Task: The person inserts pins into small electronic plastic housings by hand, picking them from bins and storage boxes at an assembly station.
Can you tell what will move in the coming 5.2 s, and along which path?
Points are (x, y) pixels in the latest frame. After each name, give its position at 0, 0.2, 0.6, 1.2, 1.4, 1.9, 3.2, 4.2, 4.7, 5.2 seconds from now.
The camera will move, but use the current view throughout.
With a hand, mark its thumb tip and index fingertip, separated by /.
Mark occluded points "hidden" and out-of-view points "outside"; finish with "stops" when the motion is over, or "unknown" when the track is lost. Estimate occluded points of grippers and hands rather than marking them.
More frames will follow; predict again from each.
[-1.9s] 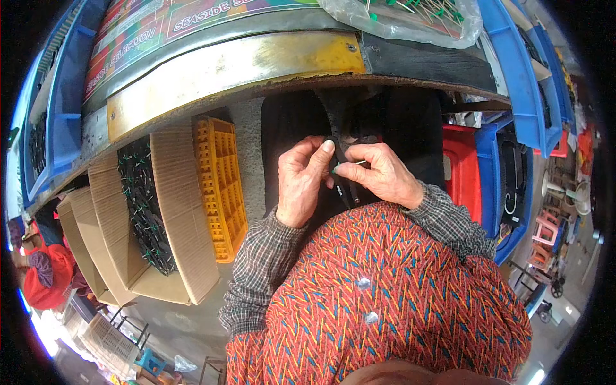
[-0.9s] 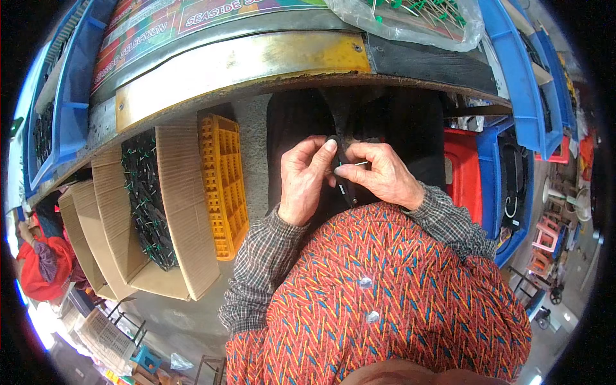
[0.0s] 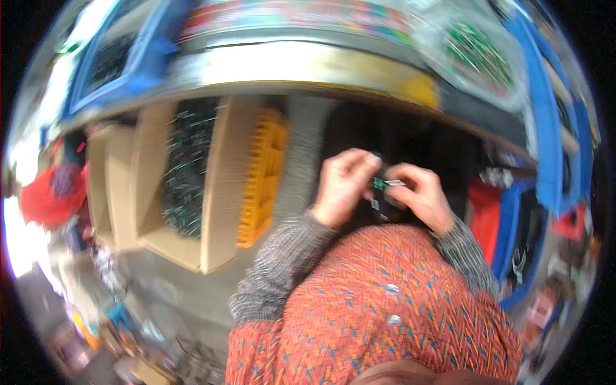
black plastic housing: (378, 188) (382, 193) (358, 180) (353, 177) (351, 177) (352, 179) stops
metal pin with green disc: (382, 184) (384, 179) (357, 171) (354, 167) (351, 167) (353, 169) stops
left hand: (377, 160)/(380, 165) (376, 157)/(379, 163) (349, 150)/(354, 155) (346, 148)/(349, 154) (342, 148)/(348, 153) (345, 147)/(349, 154) (341, 151)/(347, 156) stops
right hand: (391, 188)/(390, 182) (406, 164)/(399, 174) (386, 149)/(383, 153) (384, 141)/(383, 138) (383, 142)/(380, 140) (382, 144)/(381, 145) (381, 148)/(374, 144) (410, 163)/(410, 160) (409, 171)/(411, 169) (407, 181)/(412, 177)

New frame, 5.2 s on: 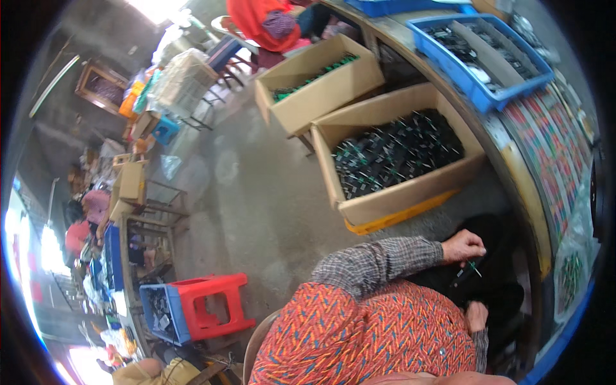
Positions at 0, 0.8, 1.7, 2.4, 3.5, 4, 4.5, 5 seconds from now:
black plastic housing: (467, 270) (440, 187) hidden hidden hidden hidden hidden hidden
metal pin with green disc: (474, 267) (444, 185) hidden hidden hidden hidden hidden hidden
black plastic housing: hidden hidden hidden hidden hidden hidden (476, 51) (516, 89)
left hand: (483, 252)/(480, 256) (449, 170)/(448, 173) (407, 154)/(410, 144) (452, 56)/(451, 50) (490, 97)/(490, 82) (469, 74)/(472, 63) (470, 54)/(472, 48) (519, 92)/(521, 91)
right hand: (465, 309)/(470, 309) (457, 309)/(463, 313) (459, 306)/(463, 308) (455, 304)/(459, 307) (451, 309)/(455, 307) (452, 305)/(456, 307) (461, 304)/(463, 306) (504, 299)/(509, 301)

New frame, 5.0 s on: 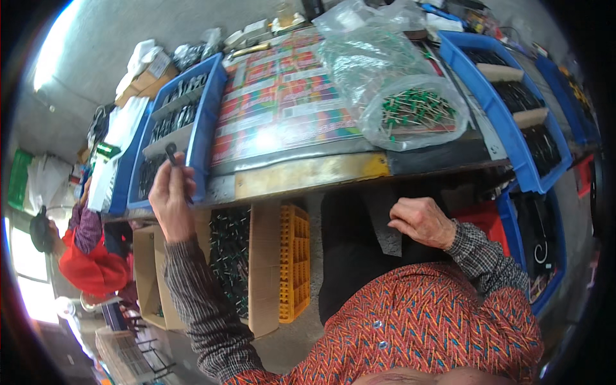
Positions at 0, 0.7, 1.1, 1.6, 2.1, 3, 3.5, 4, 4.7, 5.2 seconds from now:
black plastic housing: (176, 167) (323, 201) (347, 202) (347, 207) (350, 226) (338, 234) (341, 237) stops
metal pin with green disc: hidden hidden hidden (403, 165) (374, 232) (363, 236) (365, 238) stops
left hand: (178, 167)/(183, 157) (321, 211)/(327, 207) (345, 213)/(351, 208) (349, 216)/(353, 209) (360, 232)/(359, 229) (348, 238)/(347, 241) (351, 240)/(349, 242) (352, 241)/(350, 242) stops
right hand: (394, 226)/(400, 219) (417, 128)/(419, 122) (412, 127)/(415, 121) (419, 170)/(424, 166) (389, 234)/(394, 226) (376, 233)/(382, 233) (378, 240)/(385, 236) (379, 235)/(384, 236) (380, 238)/(382, 237) (381, 242)/(383, 239)

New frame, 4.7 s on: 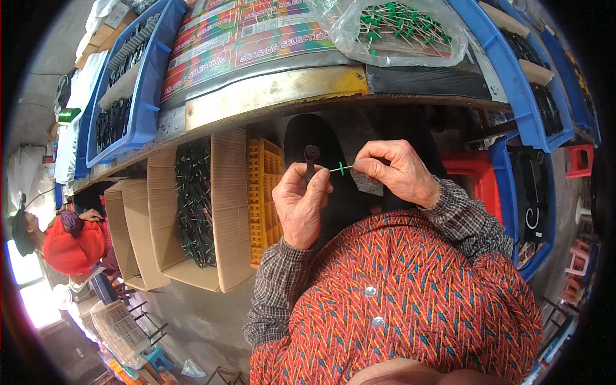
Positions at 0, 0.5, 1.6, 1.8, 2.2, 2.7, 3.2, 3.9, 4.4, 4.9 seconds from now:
black plastic housing: (310, 167) (314, 169) (325, 176) (322, 173) (318, 174) (306, 186) (303, 184) hidden hidden (307, 182)
metal pin with green disc: (341, 168) (344, 170) (355, 181) (356, 179) (353, 179) (350, 180) (347, 175) stops
left hand: (325, 171)/(322, 172) (328, 174)/(325, 175) (327, 186)/(328, 181) (323, 184)/(320, 173) (325, 183)/(324, 174) (329, 185)/(327, 184) (325, 181)/(324, 182) unknown
right hand: (357, 169)/(360, 168) (358, 174)/(361, 170) (356, 191)/(361, 179) (355, 189)/(361, 177) unknown

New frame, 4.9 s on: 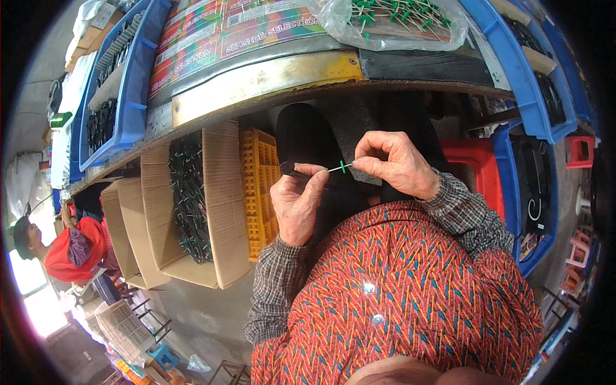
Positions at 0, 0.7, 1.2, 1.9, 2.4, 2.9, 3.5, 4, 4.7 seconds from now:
black plastic housing: (300, 175) (306, 176) (304, 179) (285, 192) (281, 193) (285, 197) (297, 209) (295, 209) (268, 203)
metal pin with green disc: (343, 167) (348, 177) (344, 178) (326, 190) (311, 189) (309, 190) (312, 195) (310, 195) (302, 201)
left hand: (325, 174)/(322, 172) (328, 180)/(326, 174) (310, 187)/(310, 177) (285, 199)/(290, 188) (280, 198)/(286, 189) (291, 201)/(290, 190) (297, 207)/(293, 198) (293, 209)/(291, 197) (271, 209)/(272, 198)
right hand: (356, 164)/(362, 165) (349, 185)/(350, 169) (346, 190)/(349, 176) (328, 201)/(330, 183) (315, 200)/(315, 183) (311, 200)/(317, 186) (317, 204)/(324, 190) (314, 202)/(317, 188) (305, 210)/(305, 196)

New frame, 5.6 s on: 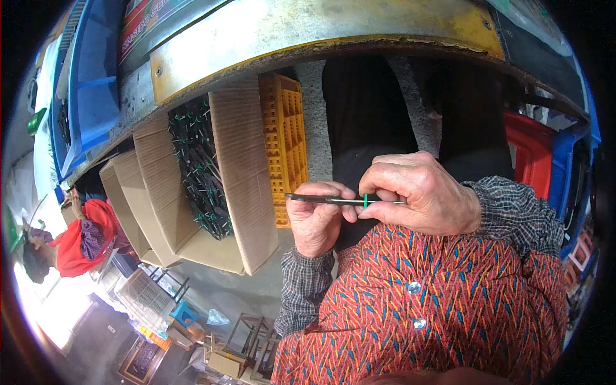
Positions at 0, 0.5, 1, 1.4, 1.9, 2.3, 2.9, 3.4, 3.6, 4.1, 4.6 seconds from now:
black plastic housing: (321, 199) (312, 200) (314, 202) (322, 200) (347, 187) hidden hidden hidden hidden hidden (395, 163)
metal pin with green disc: (366, 201) (358, 204) (355, 205) (361, 196) (375, 193) (380, 177) (382, 173) (375, 166) (369, 165) (372, 186) (410, 168)
left hand: (331, 209)/(330, 193) (320, 209)/(325, 195) (325, 210)/(326, 195) (332, 205)/(328, 190) (344, 195)/(344, 185) (352, 191)/(350, 184) (358, 187)/(353, 181) (352, 182)/(348, 177) (349, 180)/(346, 173) (357, 193)/(351, 180) (385, 191)/(378, 177)
right hand: (368, 216)/(371, 198) (361, 216)/(364, 198) (360, 213)/(360, 197) (366, 207)/(376, 197) (375, 198)/(381, 185) (390, 174)/(381, 173) (389, 175)/(379, 164) (376, 173)/(380, 163) (373, 173)/(368, 158) (377, 193)/(383, 179) (409, 177)/(407, 162)

